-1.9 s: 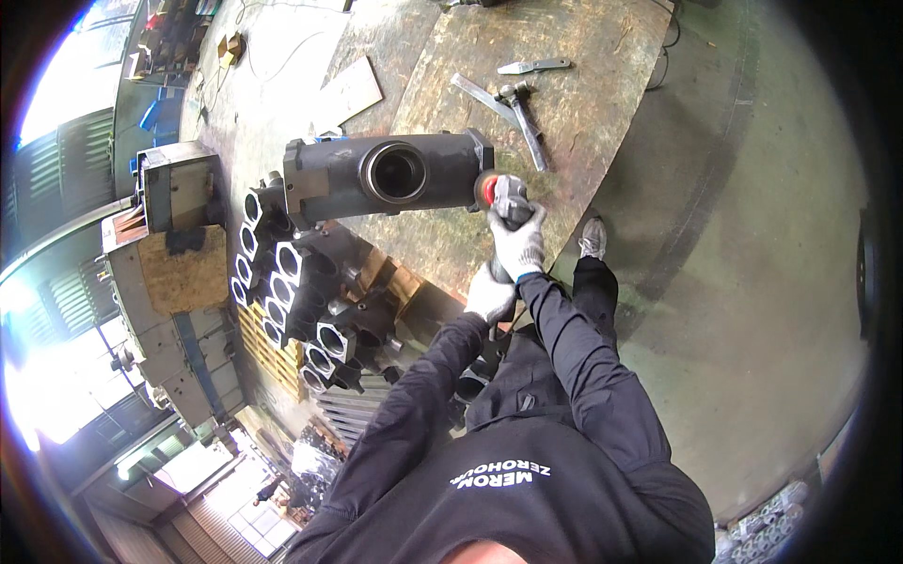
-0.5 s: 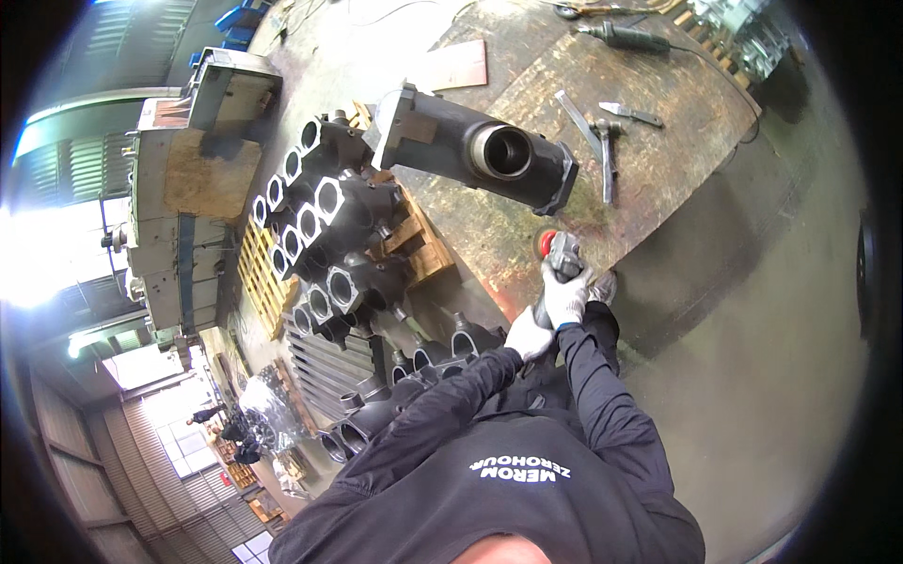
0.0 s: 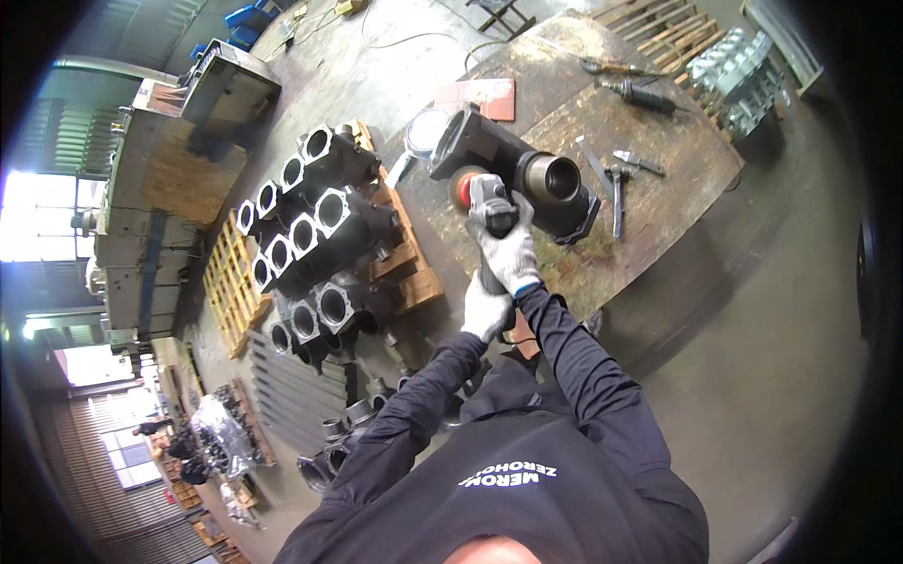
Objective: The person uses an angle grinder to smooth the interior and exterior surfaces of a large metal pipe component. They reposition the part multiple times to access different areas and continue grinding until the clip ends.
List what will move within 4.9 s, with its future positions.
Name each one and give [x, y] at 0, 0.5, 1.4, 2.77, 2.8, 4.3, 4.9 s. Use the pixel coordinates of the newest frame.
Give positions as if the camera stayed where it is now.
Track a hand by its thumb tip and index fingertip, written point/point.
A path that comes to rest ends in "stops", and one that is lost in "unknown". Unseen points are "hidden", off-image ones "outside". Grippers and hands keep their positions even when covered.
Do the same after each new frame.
angle grinder with red wire brush: [494, 226] [497, 157] [489, 160] [492, 169] [494, 163] [474, 190] [485, 189]
left hand: [509, 284]/[497, 268] [510, 222]/[490, 214] [504, 210]/[492, 204] [501, 229]/[489, 220] [503, 221]/[491, 214] [481, 253]/[467, 235] [488, 255]/[468, 240]
right hand: [469, 226]/[516, 195] [473, 153]/[514, 144] [466, 152]/[510, 137] [464, 162]/[509, 149] [467, 150]/[512, 140] [450, 188]/[495, 173] [463, 180]/[504, 172]

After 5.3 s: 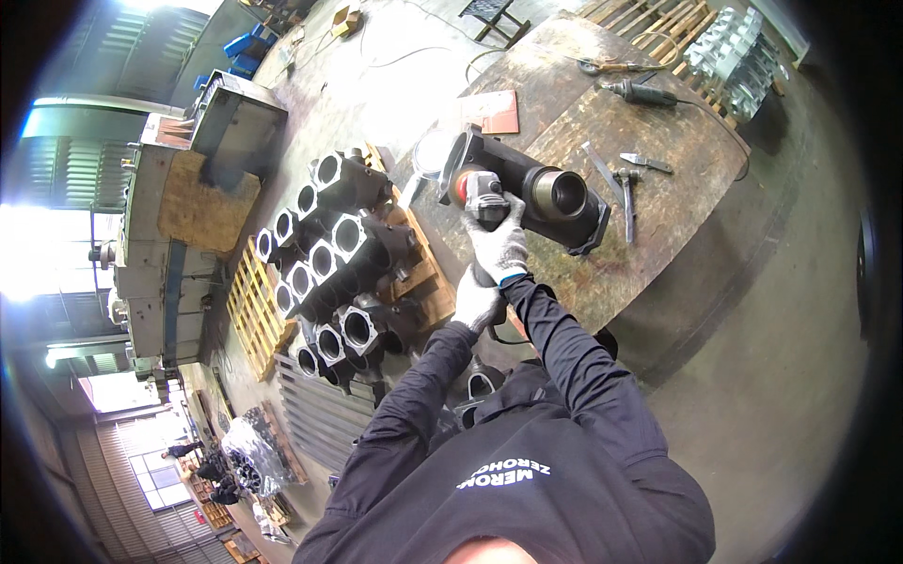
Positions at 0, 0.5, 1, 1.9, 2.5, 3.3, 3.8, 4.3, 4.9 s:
angle grinder with red wire brush: [487, 216] [500, 187] [509, 207] [514, 206] [493, 229] [567, 267] [635, 249] [611, 242] [586, 248]
left hand: [506, 280]/[492, 265] [510, 245]/[496, 238] [517, 271]/[497, 258] [522, 264]/[504, 254] [513, 288]/[505, 268] [578, 330]/[569, 312] [637, 319]/[614, 301] [619, 305]/[598, 290] [592, 310]/[573, 294]
right hand: [464, 220]/[506, 199] [474, 180]/[517, 165] [486, 201]/[528, 190] [490, 197]/[533, 188] [471, 230]/[513, 202] [540, 272]/[584, 247] [617, 247]/[651, 240] [597, 239]/[623, 226] [568, 244]/[598, 230]

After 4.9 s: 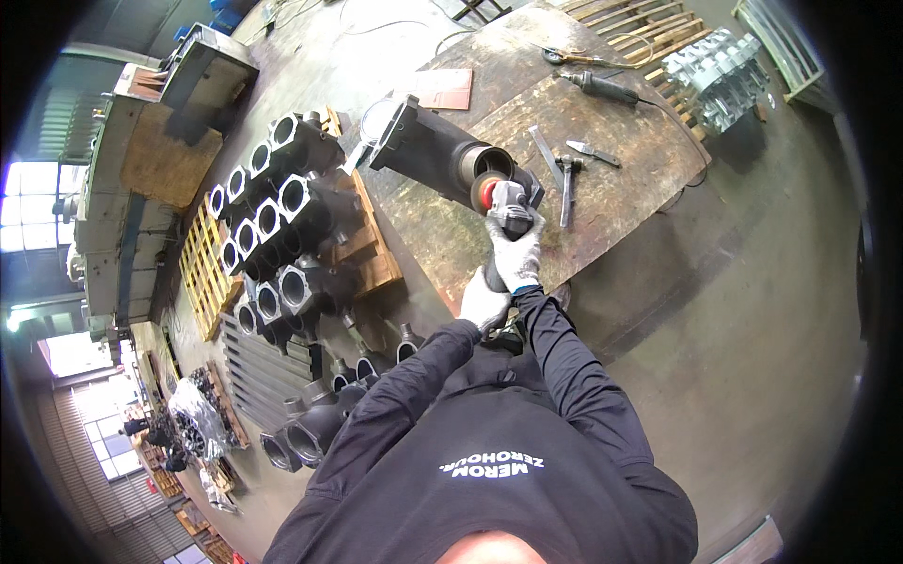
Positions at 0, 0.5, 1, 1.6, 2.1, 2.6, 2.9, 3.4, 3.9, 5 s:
angle grinder with red wire brush: [509, 226] [524, 229] [504, 216] [501, 183] [512, 213] [521, 206] [504, 205] [516, 203] [507, 200] [514, 204]
left hand: [511, 287]/[495, 270] [514, 287]/[500, 270] [495, 266]/[494, 254] [492, 238]/[494, 227] [507, 273]/[500, 252] [511, 269]/[507, 244] [503, 262]/[497, 245] [517, 268]/[506, 250] [512, 259]/[502, 244] [526, 261]/[516, 245]
right hand: [489, 218]/[524, 209] [508, 219]/[543, 218] [493, 209]/[527, 210] [495, 180]/[527, 177] [504, 206]/[539, 200] [510, 199]/[547, 198] [497, 203]/[531, 198] [509, 201]/[543, 192] [503, 198]/[533, 188] [512, 201]/[538, 187]

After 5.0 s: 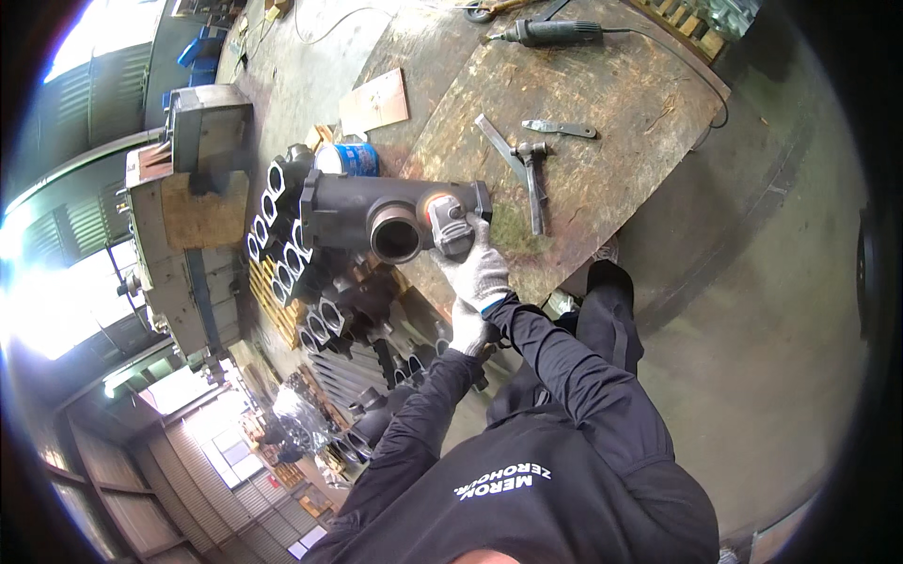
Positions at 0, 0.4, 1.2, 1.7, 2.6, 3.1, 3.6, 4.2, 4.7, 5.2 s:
angle grinder with red wire brush: [454, 241] [456, 237] [460, 231] [455, 228] [463, 221] [463, 227] [459, 221] [456, 218] stops
left hand: [486, 294]/[478, 274] [495, 294]/[477, 270] [496, 283]/[482, 261] [493, 276]/[486, 259] [509, 268]/[493, 251] [499, 269]/[499, 251] [493, 260]/[495, 243] [491, 258]/[492, 239] [492, 252]/[490, 236] [497, 252]/[499, 232]
right hand: [435, 255]/[472, 218] [436, 253]/[474, 212] [436, 248]/[474, 207] [436, 242]/[466, 199] [441, 242]/[471, 195] [446, 245]/[466, 196] [441, 240]/[459, 189] [434, 238]/[456, 183] [433, 233]/[451, 180] [431, 236]/[447, 179]

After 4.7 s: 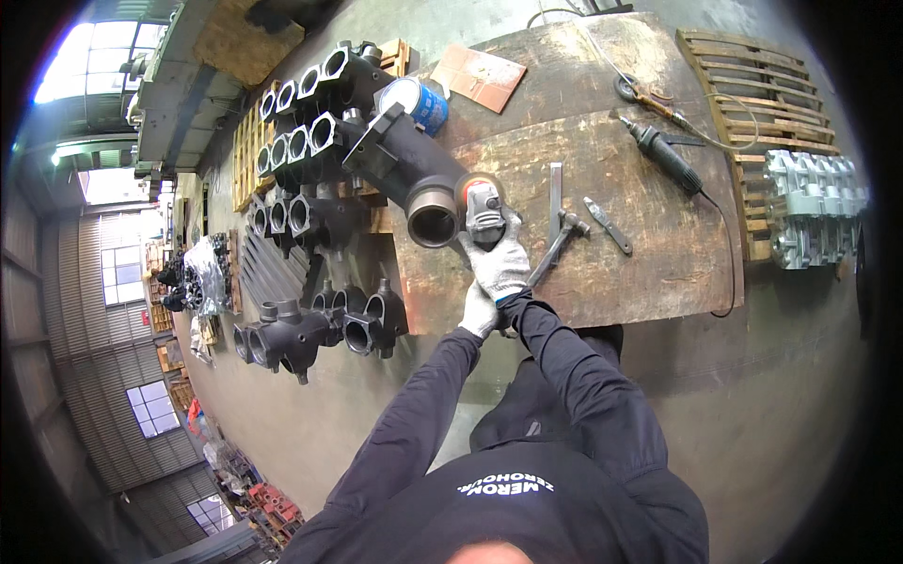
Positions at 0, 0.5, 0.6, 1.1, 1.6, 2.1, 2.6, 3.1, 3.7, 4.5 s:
angle grinder with red wire brush: [485, 228] [489, 229] [489, 230] [484, 217] [490, 227] [485, 214] [488, 224] [487, 215] [491, 216] [480, 204]
left hand: [489, 276]/[495, 262] [494, 281]/[505, 265] [497, 283]/[505, 267] [503, 268]/[504, 252] [515, 282]/[512, 262] [518, 264]/[516, 248] unknown
right hand: [464, 237]/[508, 206] [465, 243]/[510, 208] [464, 244]/[510, 211] [462, 230]/[504, 196] [465, 243]/[509, 204] [465, 229]/[503, 191] [469, 242]/[508, 197] [464, 231]/[499, 186] [466, 237]/[500, 191] [459, 222]/[488, 178]

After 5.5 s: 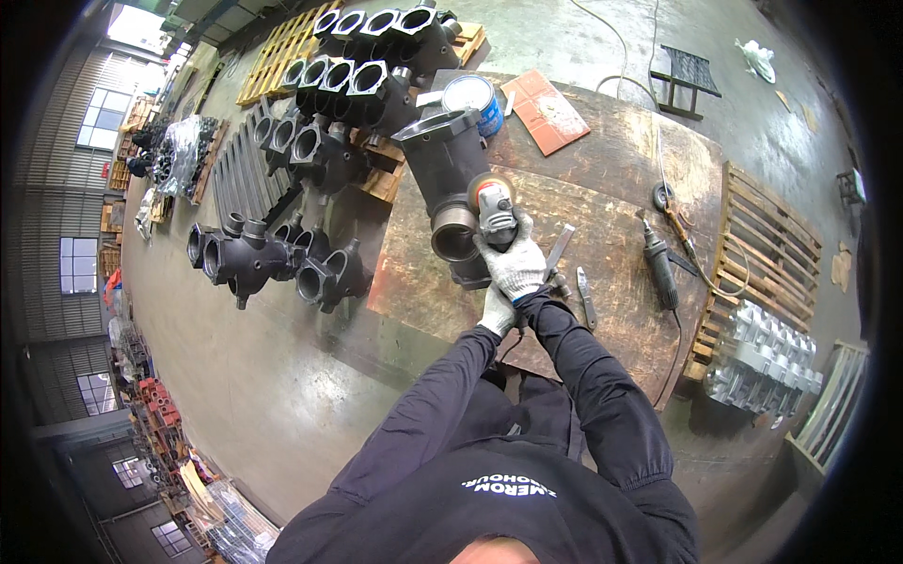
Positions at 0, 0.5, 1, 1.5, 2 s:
angle grinder with red wire brush: [497, 227] [499, 235] [499, 225] [497, 229] [517, 219]
left hand: [521, 286]/[521, 269] [527, 292]/[524, 273] [522, 276]/[529, 262] [515, 281]/[528, 267] [537, 278]/[533, 258]

